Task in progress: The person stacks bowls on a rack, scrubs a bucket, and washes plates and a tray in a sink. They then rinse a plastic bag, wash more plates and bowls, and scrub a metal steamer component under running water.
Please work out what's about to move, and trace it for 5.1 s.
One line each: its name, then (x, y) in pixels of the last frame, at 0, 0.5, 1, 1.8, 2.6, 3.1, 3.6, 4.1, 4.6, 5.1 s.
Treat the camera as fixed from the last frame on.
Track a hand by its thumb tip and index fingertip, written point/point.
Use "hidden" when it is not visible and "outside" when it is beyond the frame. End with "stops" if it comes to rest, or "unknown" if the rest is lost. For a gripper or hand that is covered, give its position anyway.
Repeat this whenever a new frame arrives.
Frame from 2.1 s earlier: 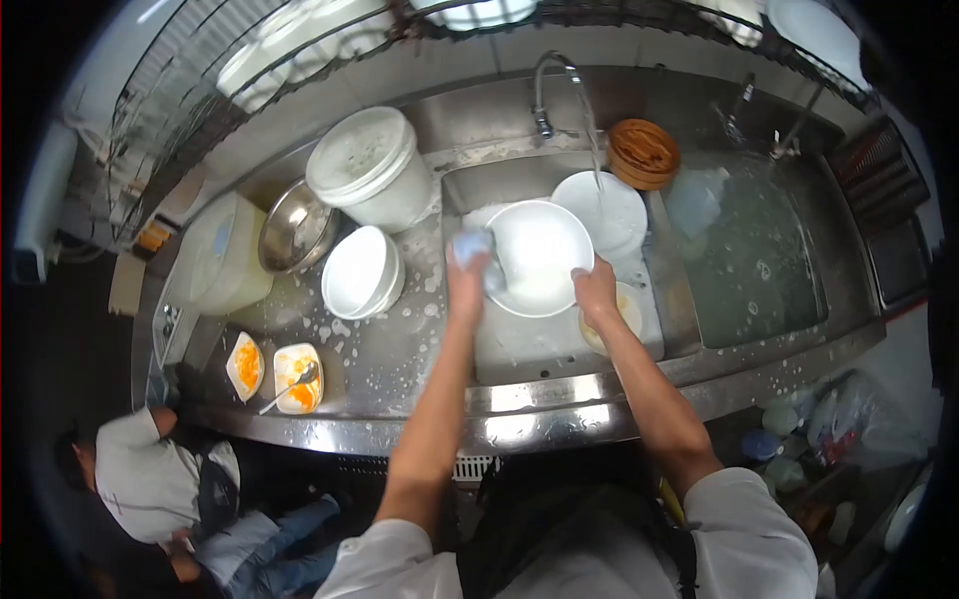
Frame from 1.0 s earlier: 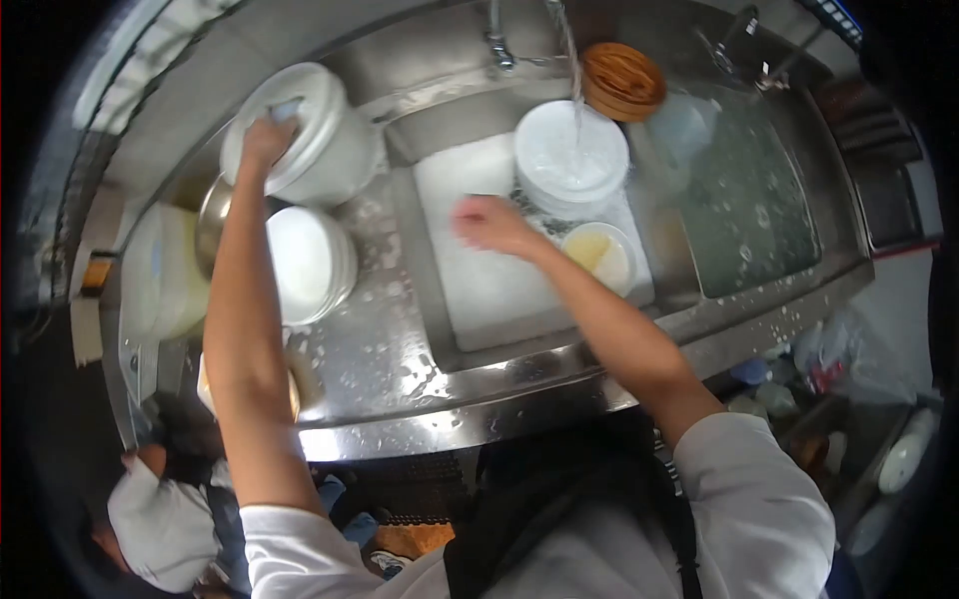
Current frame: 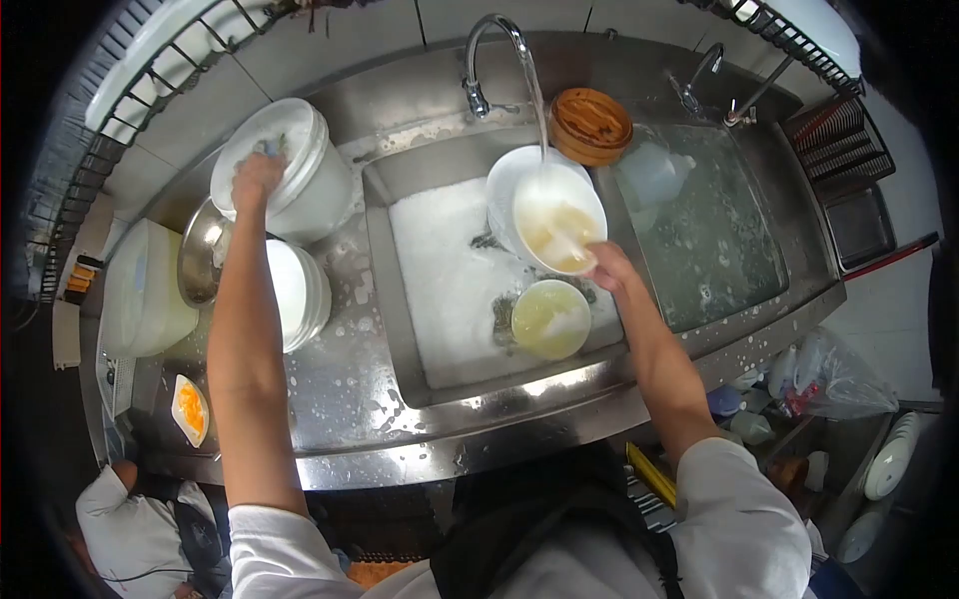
blue sponge: (268, 151) (244, 136) (573, 275) (545, 198) (682, 231) (440, 320) (256, 130) (276, 144) (283, 144) (287, 155)
white bowl: (559, 220) (528, 198) (574, 250) (681, 227) (674, 214) (639, 199) hidden hidden hidden (636, 201)
white bowl: (550, 319) (550, 319) (550, 319) (550, 319) hidden hidden hidden (524, 310) (504, 297) (578, 248)
left hand: (279, 158)/(260, 160) (256, 134)/(229, 131) (572, 285)/(570, 261) (577, 233)/(562, 204) (683, 213)/(678, 213) (412, 303)/(420, 282) (270, 129)/(242, 125) (286, 147)/(267, 144) (294, 144)/(274, 150) (315, 150)/(289, 140)
right hand: (585, 244)/(576, 232) (575, 186)/(568, 148) (604, 257)/(611, 217) (672, 237)/(669, 218) (664, 233)/(656, 230) (629, 216)/(633, 215) (658, 208)/(646, 216) (548, 322)/(552, 321) (529, 287)/(525, 264) (612, 244)/(602, 201)

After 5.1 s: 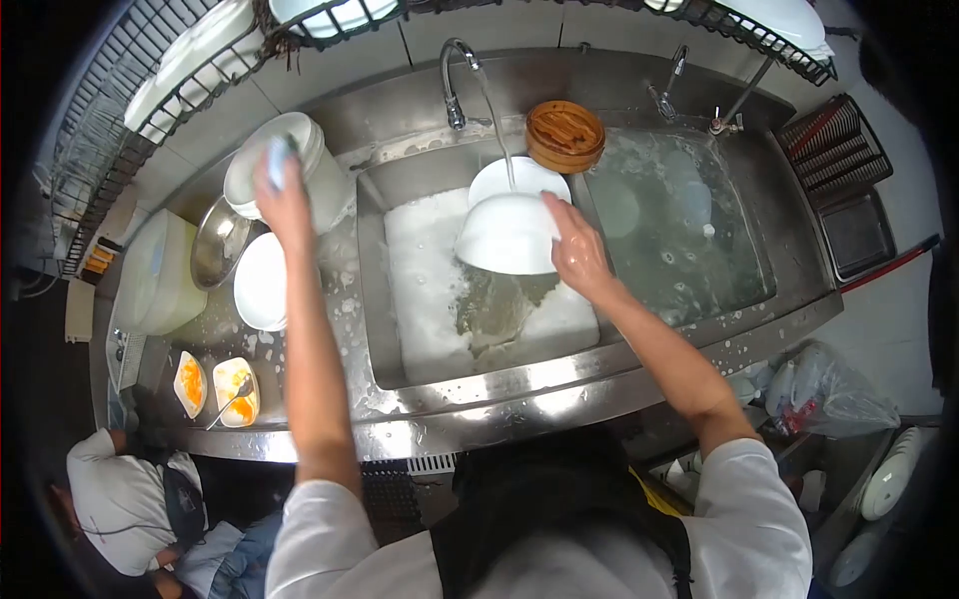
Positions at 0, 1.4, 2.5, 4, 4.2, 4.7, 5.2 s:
blue sponge: (280, 160) (531, 217) (472, 221) (517, 253) (493, 179) (474, 216) (453, 259)
white bowl: (509, 235) (519, 285) (533, 265) (577, 227) (596, 217) (616, 235) (619, 217)
left hand: (300, 157)/(283, 148) (546, 254)/(570, 224) (504, 232)/(497, 221) (559, 250)/(556, 230) (551, 198)/(544, 180) (631, 187)/(631, 191) (475, 227)/(471, 228)
right hand: (562, 238)/(550, 199) (575, 278)/(562, 247) (580, 258)/(576, 219) (616, 228)/(618, 214) (634, 242)/(633, 224) (641, 241)/(630, 230) (622, 234)/(617, 234)

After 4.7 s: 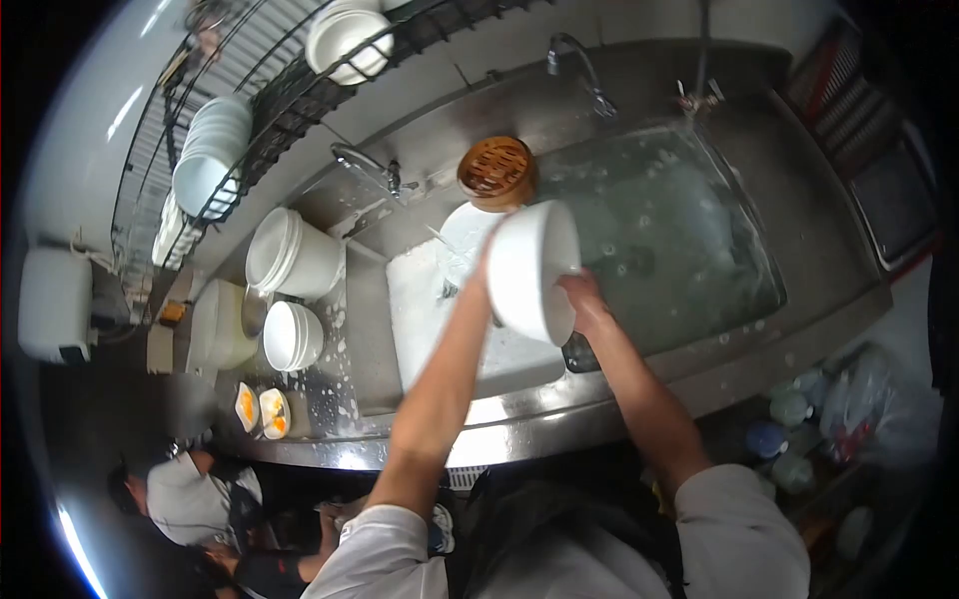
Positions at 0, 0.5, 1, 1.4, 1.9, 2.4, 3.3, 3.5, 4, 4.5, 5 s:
blue sponge: (415, 273) (398, 314) (264, 247) stops
white bowl: (283, 335) (283, 335) (283, 335) (287, 336) (354, 329) (613, 218) hidden hidden hidden hidden hidden
stack of white bowls: (306, 337) (306, 337) (306, 337) (309, 340) (349, 339) (587, 226) hidden hidden hidden hidden hidden
white bowl: (535, 273) (605, 235) (596, 235) hidden hidden hidden hidden hidden hidden hidden hidden
square dish with orange sauce: (274, 413) (274, 413) (274, 413) (274, 413) (274, 413) (274, 413) (274, 413) (274, 413) (270, 418) (419, 271) (413, 300)
square dish with orange sauce: (247, 406) (247, 406) (247, 406) (247, 406) (247, 406) (247, 406) (247, 406) (247, 406) (247, 407) (313, 363) (364, 347)
metal spoon: (267, 424) (267, 424) (267, 424) (267, 424) (267, 424) (267, 424) (268, 418) (268, 412) (240, 426) (273, 394) (330, 344)
left hand: (513, 227)/(527, 227) (363, 301)/(378, 296) (244, 323)/(235, 325) (290, 358)/(296, 352) (323, 369)/(310, 338) (429, 363)/(432, 345) (275, 418)/(272, 415) (266, 414)/(267, 414) (240, 425)/(244, 429) (298, 379)/(304, 382) (341, 362)/(348, 368)
right hand: (557, 275)/(551, 263) (610, 252)/(607, 252) (614, 260)/(607, 260) (376, 309)/(397, 288) (401, 339)/(401, 322) (602, 249)/(605, 238) (618, 235)/(617, 231) (499, 239)/(501, 235) (281, 411)/(288, 403) (435, 279)/(446, 275) (432, 293)/(442, 279)

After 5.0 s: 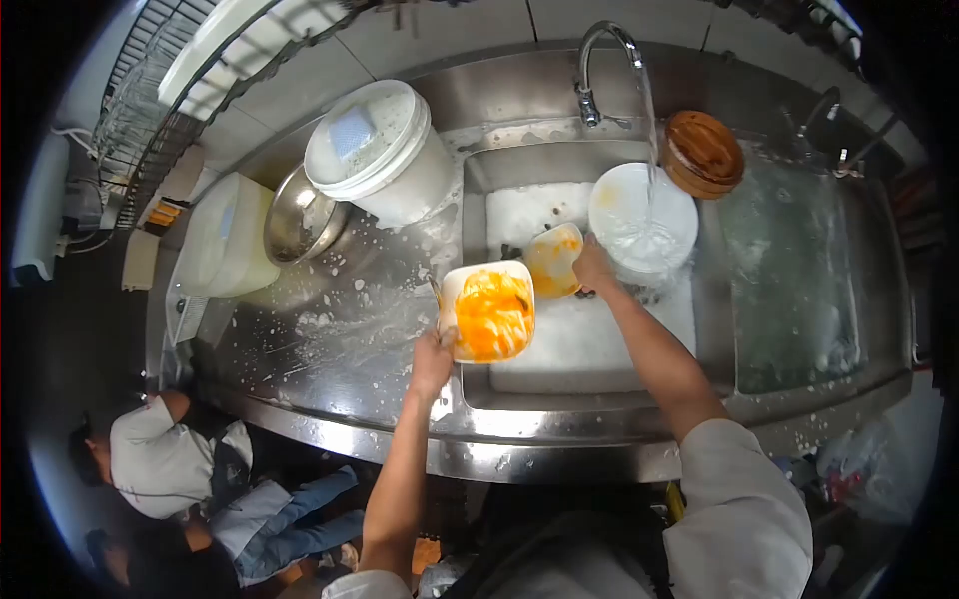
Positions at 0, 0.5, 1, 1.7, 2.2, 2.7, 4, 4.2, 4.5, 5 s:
square dish with orange sauce: (489, 311) (505, 336) (545, 280) hidden hidden hidden hidden hidden hidden hidden
metal spoon: (437, 299) (451, 331) (512, 269) (647, 221) (513, 255) hidden hidden hidden hidden hidden
left hand: (452, 329)/(457, 338) (473, 358)/(468, 354) (509, 289)/(505, 292) (640, 252)/(638, 257) (493, 294)/(503, 289) (209, 226)/(207, 222) (380, 160)/(377, 156) (376, 161)/(371, 157) (374, 164)/(370, 159) (349, 117)/(354, 115)
right hand: (582, 258)/(592, 243) (547, 276)/(552, 270) (562, 274)/(557, 276) (645, 212)/(642, 218) (620, 218)/(615, 212) (703, 298)/(703, 292) (714, 363)/(737, 367) (715, 363)/(737, 367) (715, 363)/(737, 367) (727, 355)/(745, 357)

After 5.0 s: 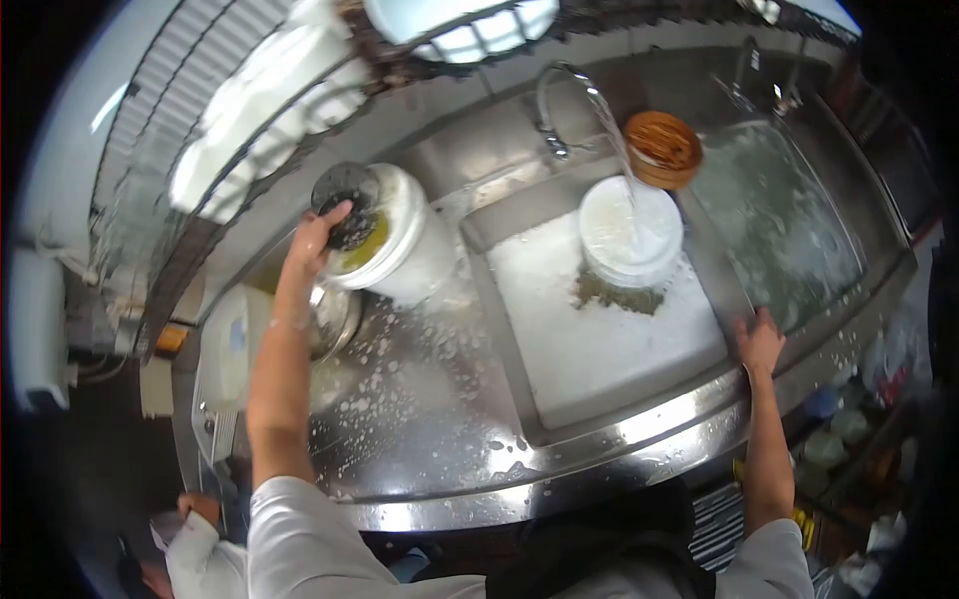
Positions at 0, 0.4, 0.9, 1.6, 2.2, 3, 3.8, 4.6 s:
stack of perforated metal steamer discs: (348, 207) (526, 195) (636, 235) (649, 251) (649, 262) (644, 256) (649, 253) (651, 235)
left hand: (349, 205)/(351, 204) (525, 187)/(524, 183) (622, 202)/(637, 205) (641, 238)/(649, 233) (642, 243)/(646, 249) (615, 236)/(619, 236) (630, 259)/(640, 246) (638, 248)/(630, 223)
right hand: (745, 315)/(761, 309) (586, 217)/(585, 197) (639, 222)/(639, 215) (655, 225)/(651, 224) (659, 233)/(656, 225) (657, 243)/(654, 232) (664, 231)/(666, 225) (657, 210)/(664, 198)

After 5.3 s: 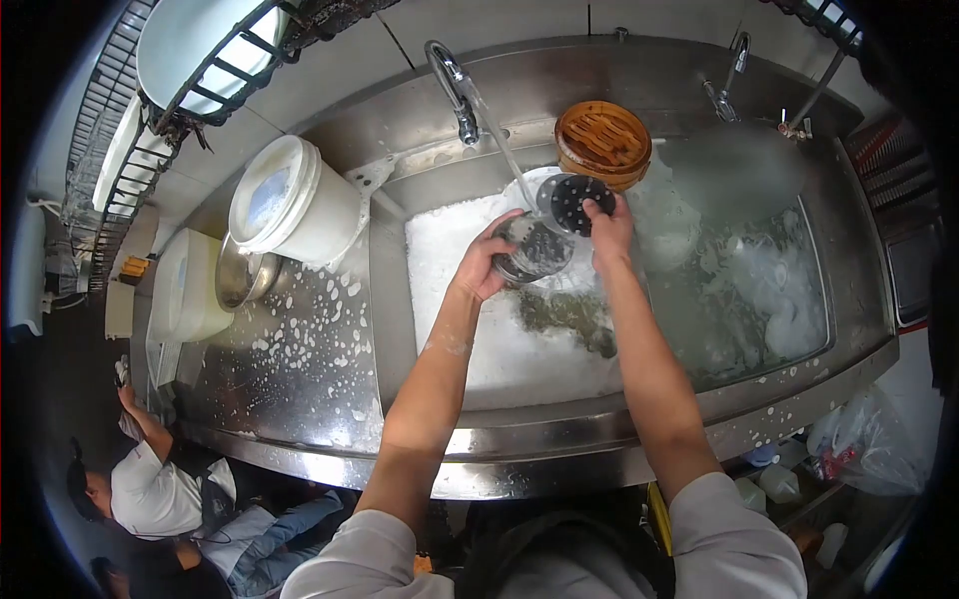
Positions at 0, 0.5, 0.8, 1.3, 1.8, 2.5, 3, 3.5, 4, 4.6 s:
stack of perforated metal steamer discs: (545, 235) (544, 249) stops
left hand: (515, 235)/(524, 212) (523, 261)/(522, 232) (525, 261)/(524, 232) (525, 266)/(529, 238) (535, 262)/(530, 236) (535, 260)/(535, 243) (529, 259)/(535, 241) (533, 266)/(536, 244) (535, 260)/(540, 248) (536, 268)/(541, 255)
right hand: (579, 204)/(587, 195) (578, 220)/(592, 212) (577, 218)/(593, 207) (555, 212)/(571, 197) (577, 230)/(588, 230) (583, 219)/(596, 217) (568, 218)/(582, 211) (573, 222)/(591, 215) (569, 216)/(576, 211) (570, 215)/(589, 201)

